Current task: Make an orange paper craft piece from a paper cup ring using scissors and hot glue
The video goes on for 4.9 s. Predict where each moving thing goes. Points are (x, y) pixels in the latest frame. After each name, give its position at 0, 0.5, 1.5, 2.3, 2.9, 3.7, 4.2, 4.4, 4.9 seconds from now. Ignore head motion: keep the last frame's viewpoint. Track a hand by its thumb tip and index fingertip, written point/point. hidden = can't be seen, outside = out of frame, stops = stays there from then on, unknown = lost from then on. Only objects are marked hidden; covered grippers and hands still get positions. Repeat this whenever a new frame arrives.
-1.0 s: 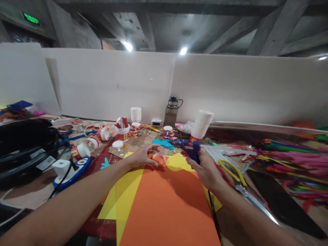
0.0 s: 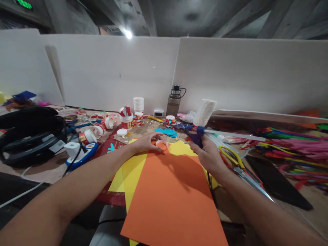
blue hot glue gun: (196, 134) (186, 141) (213, 128) (198, 134) (188, 137) (180, 142) (181, 138) (182, 133) (172, 141)
right hand: (188, 141)/(187, 135) (182, 148)/(180, 143) (205, 134)/(203, 131) (191, 141)/(189, 139) (185, 147)/(183, 139) (180, 150)/(179, 146) (181, 145)/(179, 141) (181, 143)/(181, 139) (175, 147)/(173, 145)

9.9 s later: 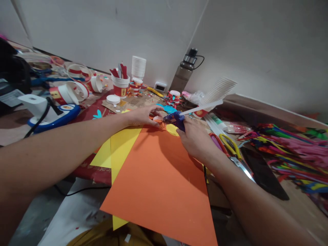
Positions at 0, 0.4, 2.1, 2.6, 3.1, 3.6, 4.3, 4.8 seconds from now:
blue hot glue gun: (176, 120) (172, 118) (191, 118) stops
left hand: (160, 127)/(166, 111) (160, 127)/(166, 112) (153, 119)/(155, 120) (149, 120)/(153, 119) (149, 121)/(148, 117) (147, 121)/(149, 119) (147, 123)/(148, 118) (148, 121)/(148, 116)
right hand: (178, 128)/(178, 124) (174, 127)/(174, 123) (188, 129)/(186, 123) (184, 130)/(183, 123) (184, 130)/(183, 124) (184, 127)/(183, 127) stops

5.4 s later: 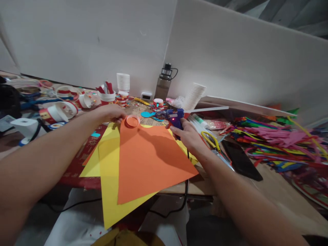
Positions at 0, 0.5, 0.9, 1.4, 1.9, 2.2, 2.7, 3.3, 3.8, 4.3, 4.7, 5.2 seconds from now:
blue hot glue gun: (177, 119) (182, 115) (190, 110) (180, 116) (162, 104) (162, 109) (155, 120) (147, 123) stops
orange paper sheet: (150, 154) (155, 159) (156, 149) (157, 137) (157, 137) (154, 134) (159, 131) stops
paper cup ring: (132, 122) (127, 128) (127, 127) (127, 127) (128, 125) (130, 126) stops
left hand: (129, 119)/(126, 117) (119, 130)/(112, 128) unknown
right hand: (170, 127)/(169, 125) (174, 123)/(174, 121) (182, 119)/(183, 116) (172, 125)/(172, 121) (157, 117)/(156, 113) (155, 119)/(155, 111) (153, 127)/(152, 122) (147, 131)/(145, 125) stops

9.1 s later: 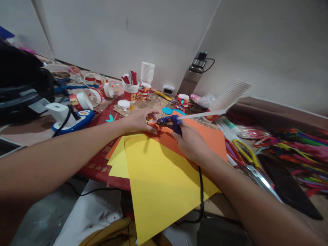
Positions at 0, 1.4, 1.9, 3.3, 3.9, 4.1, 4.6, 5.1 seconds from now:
blue hot glue gun: (173, 122) (169, 122) (175, 123) (177, 123) (179, 122) (183, 122) (186, 121) (185, 123)
right hand: (172, 131)/(170, 123) (171, 130)/(169, 123) (175, 131)/(172, 122) (176, 132)/(174, 123) (177, 132)/(176, 123) (178, 132)/(177, 127) (181, 131)/(179, 130) (180, 133)/(180, 132)

